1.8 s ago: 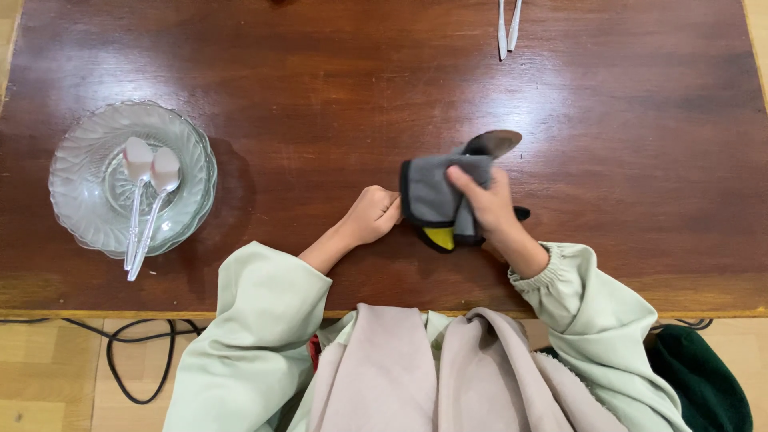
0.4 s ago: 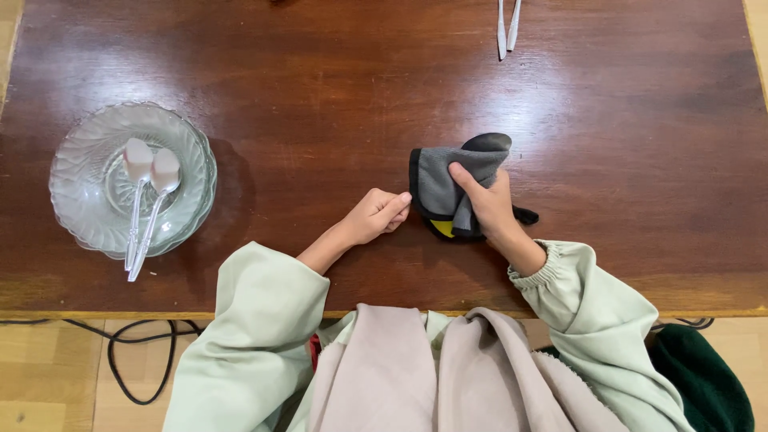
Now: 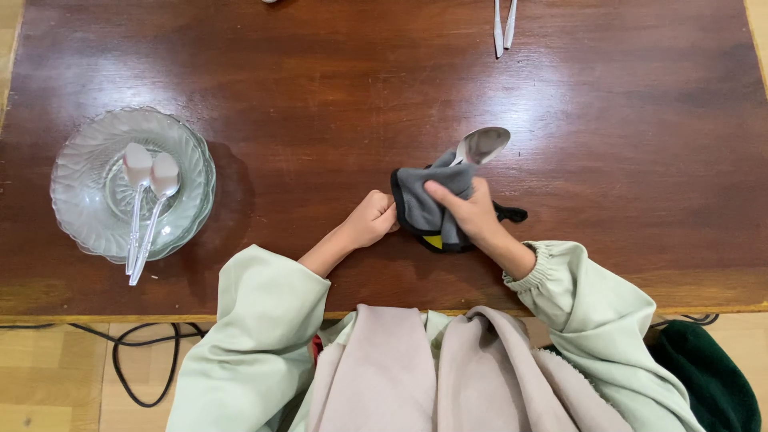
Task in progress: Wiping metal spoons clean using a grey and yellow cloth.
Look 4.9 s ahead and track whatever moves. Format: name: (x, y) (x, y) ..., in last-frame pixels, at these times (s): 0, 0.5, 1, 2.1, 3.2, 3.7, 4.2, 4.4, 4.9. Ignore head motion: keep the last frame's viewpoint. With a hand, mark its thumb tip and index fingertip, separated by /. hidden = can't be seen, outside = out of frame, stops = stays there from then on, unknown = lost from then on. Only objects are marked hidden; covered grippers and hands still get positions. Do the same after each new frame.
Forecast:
grey and yellow cloth: (434, 204) (434, 200) (446, 192) (439, 198) (454, 187) (432, 205) (427, 209) (452, 193) (467, 179)
right hand: (421, 184)/(428, 183) (425, 173)/(437, 183) (438, 162)/(446, 165) (429, 177)/(437, 174) (452, 156)/(462, 150) (416, 172)/(430, 169) (410, 192)/(419, 188) (452, 157)/(459, 157) (468, 146)/(476, 152)

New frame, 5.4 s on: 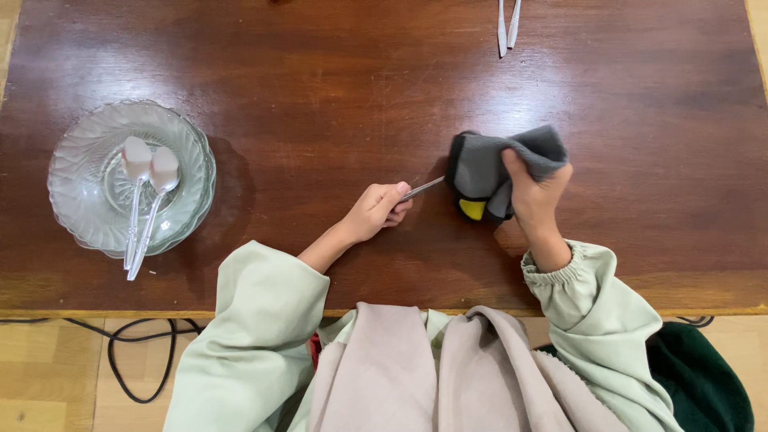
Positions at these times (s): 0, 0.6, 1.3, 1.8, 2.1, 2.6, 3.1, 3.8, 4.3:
grey and yellow cloth: (498, 168) (498, 165) (484, 170) (472, 175) (456, 189) (444, 199) (455, 195) (448, 193) (480, 177)
metal spoon: (445, 178) (440, 165) (444, 182) (447, 173) (450, 169) (456, 160) (496, 141) (462, 155) (465, 167)
left hand: (404, 181)/(395, 213) (403, 187)/(391, 197) (410, 195)/(401, 205) (412, 190)/(408, 202) (409, 188)/(399, 202) (410, 202)/(399, 209) (413, 201)/(410, 210) (412, 197)/(402, 212) (419, 200)/(406, 214)
right hand: (504, 144)/(507, 153) (524, 123)/(512, 133) (498, 135)/(499, 137) (488, 141)/(491, 149) (461, 156)/(467, 162) (437, 176)/(444, 173) (453, 170)/(458, 174) (440, 161)/(455, 163) (488, 146)/(499, 137)

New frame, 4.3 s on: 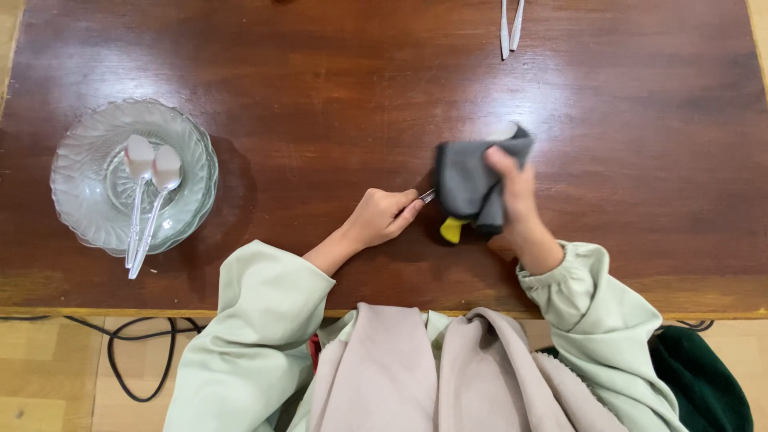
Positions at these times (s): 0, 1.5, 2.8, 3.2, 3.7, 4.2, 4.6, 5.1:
grey and yellow cloth: (478, 180) (441, 201) (451, 193) (467, 187) (479, 178) (486, 172) (462, 184) (466, 182)
metal spoon: (463, 170) (459, 167) (455, 162) (459, 163) (456, 166) (444, 177) (451, 169) (452, 169)
right hand: (486, 149)/(497, 141) (430, 181)/(438, 183) (437, 172)/(451, 170) (471, 152)/(484, 153) (488, 140)/(494, 136) (504, 137)/(505, 142) (475, 148)/(482, 150) (484, 146)/(488, 154)

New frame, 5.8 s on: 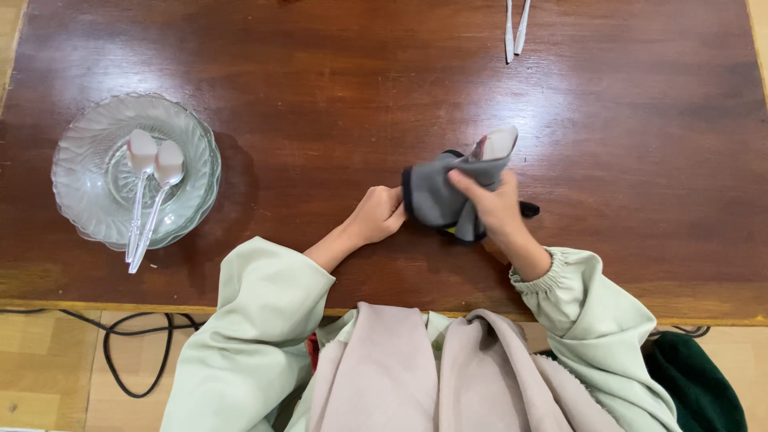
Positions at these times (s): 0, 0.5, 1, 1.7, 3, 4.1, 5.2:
grey and yellow cloth: (450, 194) (434, 202) (474, 183) (445, 192) (434, 200) (475, 177) (453, 189)
metal spoon: (455, 169) (459, 169) (472, 158) (452, 166) (441, 174) (445, 180) (446, 172)
left hand: (410, 199)/(397, 213) (413, 209)/(405, 209) (412, 198)/(410, 212) (409, 198)/(398, 212) (406, 206)/(389, 211) (416, 198)/(410, 204) (411, 198)/(399, 206)
right hand: (443, 170)/(452, 166) (423, 190)/(428, 178) (479, 152)/(485, 150) (431, 174)/(442, 168) (418, 179)/(426, 182) (497, 135)/(494, 147) (463, 150)/(472, 155)

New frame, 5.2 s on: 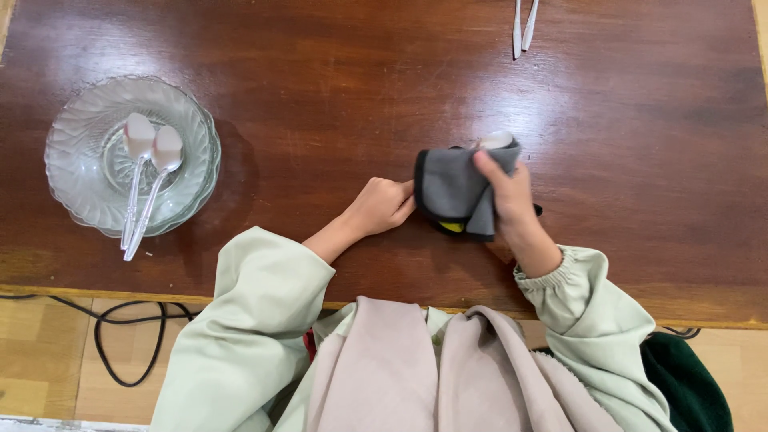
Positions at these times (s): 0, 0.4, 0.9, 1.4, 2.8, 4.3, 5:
grey and yellow cloth: (461, 188) (445, 194) (442, 196) (460, 190) (490, 176) (509, 159) (493, 176)
metal spoon: (454, 170) (448, 170) (451, 167) (460, 160) (459, 183) (447, 135) (208, 117)
left hand: (417, 195)/(404, 203) (409, 197)/(395, 207) (416, 199)/(408, 200) (418, 197)/(410, 201) (429, 202)/(413, 213) (410, 168)/(407, 174) (197, 173)/(186, 157)
right hand: (474, 149)/(481, 155) (443, 169)/(454, 169) (428, 182)/(439, 177) (461, 158)/(468, 161) (513, 132)/(509, 148) (550, 121)/(538, 126) (516, 139)/(511, 147)

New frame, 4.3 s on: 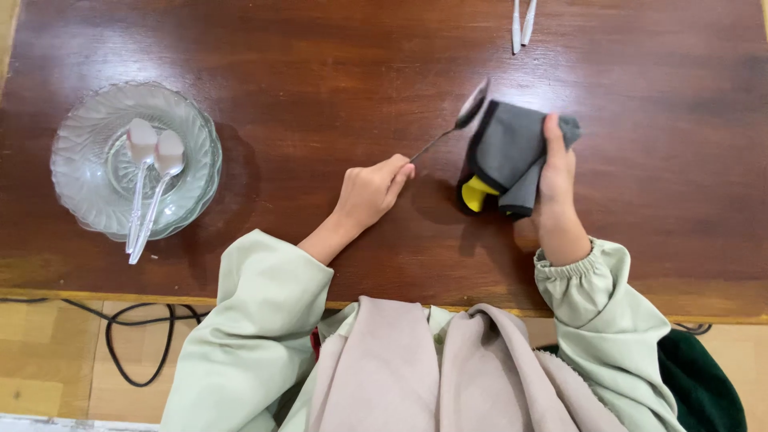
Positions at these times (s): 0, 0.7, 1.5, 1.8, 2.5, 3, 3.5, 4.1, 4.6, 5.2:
grey and yellow cloth: (510, 156) (495, 173) (559, 160) (558, 157) (538, 165) (555, 159) (571, 143) (467, 165) (489, 162) (455, 186)
metal spoon: (446, 133) (204, 122) (129, 195) stops
metal spoon: (516, 13) (516, 13) (516, 13) (516, 13) (520, 128) (505, 136) (488, 135) (481, 163) (500, 161) (507, 136)
left hand: (409, 167)/(407, 173) (197, 178)/(187, 162) (383, 89)/(376, 29) (533, 76)/(532, 25) (485, 182)/(458, 170) (465, 139)/(463, 142) (465, 148)/(457, 143) (443, 192)/(435, 204) (457, 197)/(452, 216) (447, 194)/(443, 214)
right hand: (550, 116)/(540, 121) (517, 135)/(512, 143) (598, 114)/(576, 119) (595, 110)/(574, 119) (565, 117)/(558, 131) (608, 113)/(589, 127) (644, 113)/(621, 107) (474, 145)/(479, 139) (505, 132)/(506, 137) (455, 162)/(456, 163)

